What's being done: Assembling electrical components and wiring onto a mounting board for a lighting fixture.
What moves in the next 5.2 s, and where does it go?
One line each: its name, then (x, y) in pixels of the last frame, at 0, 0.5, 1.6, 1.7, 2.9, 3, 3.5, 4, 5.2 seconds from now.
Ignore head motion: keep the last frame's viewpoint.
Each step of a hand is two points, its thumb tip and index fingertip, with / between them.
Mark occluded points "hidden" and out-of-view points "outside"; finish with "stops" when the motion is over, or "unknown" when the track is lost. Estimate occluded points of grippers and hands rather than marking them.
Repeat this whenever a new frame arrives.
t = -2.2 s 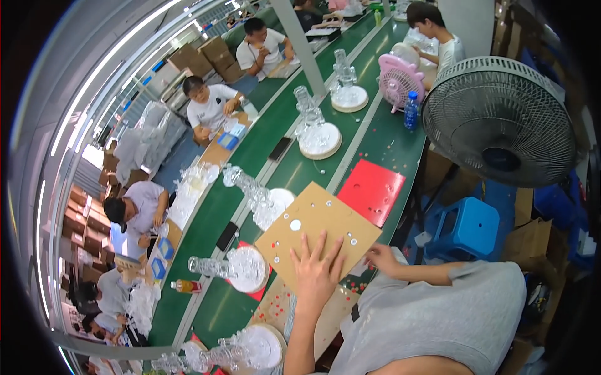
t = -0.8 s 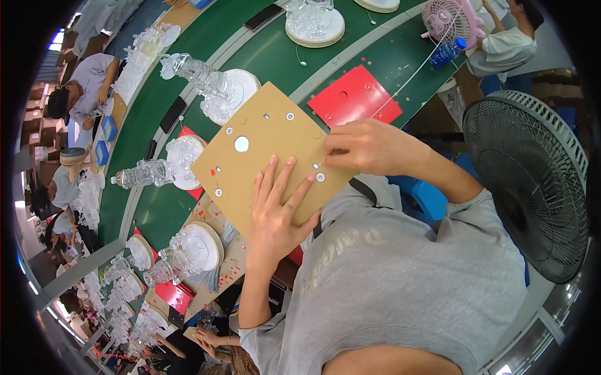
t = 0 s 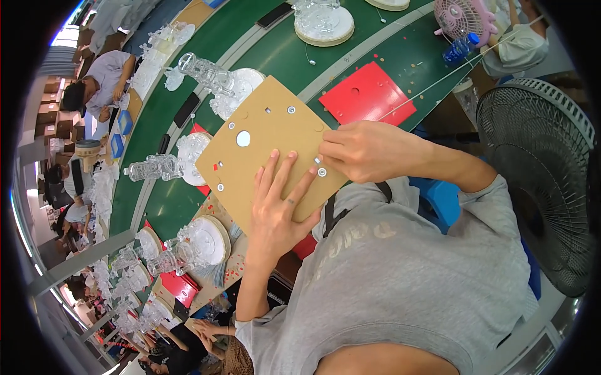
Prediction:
tan square mounting board: (273, 157) (276, 159) (275, 167) (275, 169) (274, 176) (273, 175) (276, 171) (277, 172) (278, 167)
thin silver wire: (423, 92) (420, 82) (410, 121) (408, 127) (345, 151) (345, 149) (353, 145) (349, 143) (349, 146)
left hand: (314, 206)/(318, 171) (313, 207)/(319, 172) (317, 176)/(311, 174) (318, 178)/(312, 176) (269, 224)/(231, 185) (271, 226)/(229, 185) (273, 221)/(230, 178) (277, 223)/(230, 181) (271, 221)/(258, 210)
right hand: (346, 163)/(337, 154) (347, 160)/(333, 154) (345, 205)/(321, 164) (346, 203)/(321, 162) (303, 218)/(277, 215) (308, 219)/(278, 214) (310, 216)/(281, 208) (309, 213)/(290, 204) (302, 214)/(282, 209)

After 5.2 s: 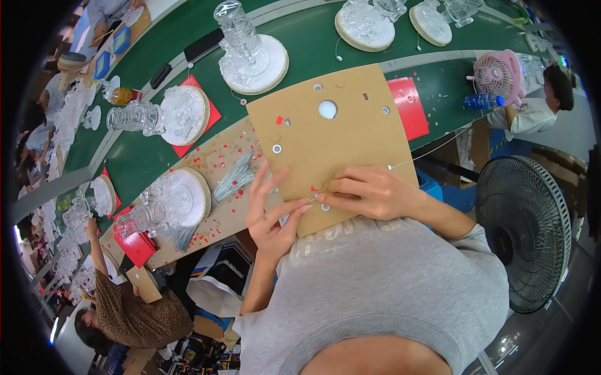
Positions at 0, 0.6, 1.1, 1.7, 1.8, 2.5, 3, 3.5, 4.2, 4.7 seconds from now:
tan square mounting board: (332, 149) (321, 157) (320, 162) (336, 163) (334, 167) (330, 169) (331, 169) (334, 164) (337, 159) (343, 157)
thin silver wire: (413, 159) (404, 167) (392, 180) (395, 177) (412, 171) (399, 180) (410, 177) (416, 172) (418, 172) (416, 167)
left hand: (303, 201)/(296, 187) (287, 213)/(284, 218) (287, 181)/(279, 161) (286, 172)/(258, 132) (325, 181)/(344, 146) (338, 172)/(348, 126) (344, 177)/(350, 131) (347, 172)/(353, 127) (349, 172)/(359, 128) (353, 168)/(357, 115)
right hand: (344, 204)/(329, 194) (333, 221)/(312, 208) (324, 228)/(304, 211) (471, 120)/(463, 97) (476, 102)/(468, 77) (388, 122)/(371, 118) (383, 131)/(368, 125) (380, 130)/(369, 117) (386, 130)/(375, 119) (387, 130)/(382, 120)

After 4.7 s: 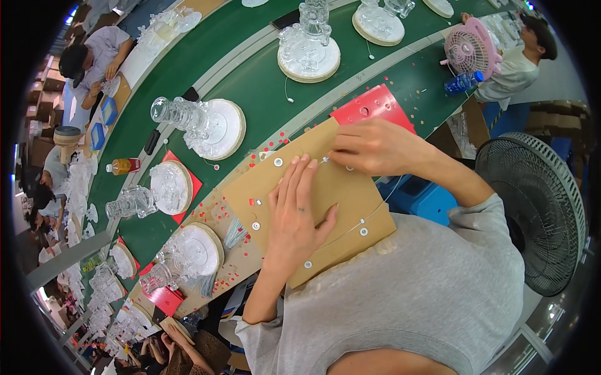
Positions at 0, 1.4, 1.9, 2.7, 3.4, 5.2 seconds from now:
tan square mounting board: (311, 201) (330, 192) (325, 191) (332, 190) (314, 197) (311, 196)
thin silver wire: (393, 189) (392, 147) (388, 142) (385, 137) (361, 202) (349, 174)
left hand: (329, 206)/(311, 159) (286, 174)/(276, 177) (278, 188)/(239, 150) (285, 185)/(248, 147) (260, 202)/(233, 166) (239, 201)/(239, 208)
right hand: (354, 159)/(345, 151) (315, 165)/(305, 158) (309, 167)/(288, 173) (318, 173)/(301, 167) (280, 185)/(278, 178) (324, 181)/(326, 159)

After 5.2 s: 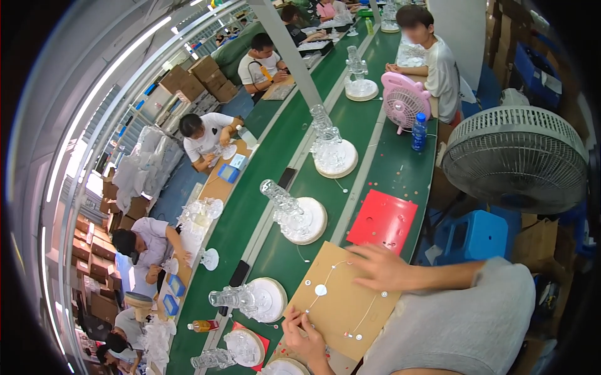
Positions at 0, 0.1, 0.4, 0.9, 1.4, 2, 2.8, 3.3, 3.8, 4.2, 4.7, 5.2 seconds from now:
tan square mounting board: (344, 300) (345, 299) (344, 300) (343, 299) (342, 299) (340, 300) (352, 302) (366, 309) (369, 310) (371, 301) (361, 314) (370, 317)
thin silver wire: (362, 273) (372, 266) (373, 269) (368, 273) (367, 277) (363, 274) (369, 276) (386, 283) (389, 282) (405, 290) (384, 331) (383, 347)
left hand: (297, 324)/(299, 328) (303, 316)/(304, 320) (301, 317)/(304, 320) (295, 318)/(300, 318) (291, 319)/(296, 321) (299, 309)/(304, 306) (295, 319)/(312, 316) (311, 326)/(328, 323) (324, 324)/(333, 322) (329, 338)/(328, 330) (325, 314)/(320, 305) (331, 310)/(328, 309)
right hand: (346, 286)/(340, 272) (371, 280)/(366, 261) (372, 281)/(363, 263) (377, 283)/(365, 270) (375, 288)/(362, 274) (364, 280)/(353, 264) (370, 260)/(356, 263) (398, 288)/(390, 270) (403, 294)/(394, 276) (348, 306)/(326, 286) (347, 292)/(339, 277) (351, 282)/(347, 278)

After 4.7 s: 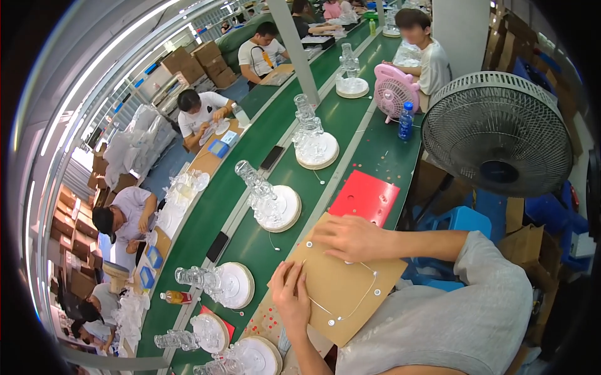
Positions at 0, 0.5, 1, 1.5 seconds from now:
tan square mounting board: (338, 278) (347, 281) stops
thin silver wire: (362, 300) (359, 317) (364, 319) (365, 317)
left hand: (301, 275)/(295, 264) (306, 269)/(303, 267) (314, 274)/(309, 271) (315, 269)/(312, 263)
right hand: (325, 253)/(317, 237) (330, 241)/(325, 236) (332, 256)/(323, 257) (328, 256)/(323, 253)

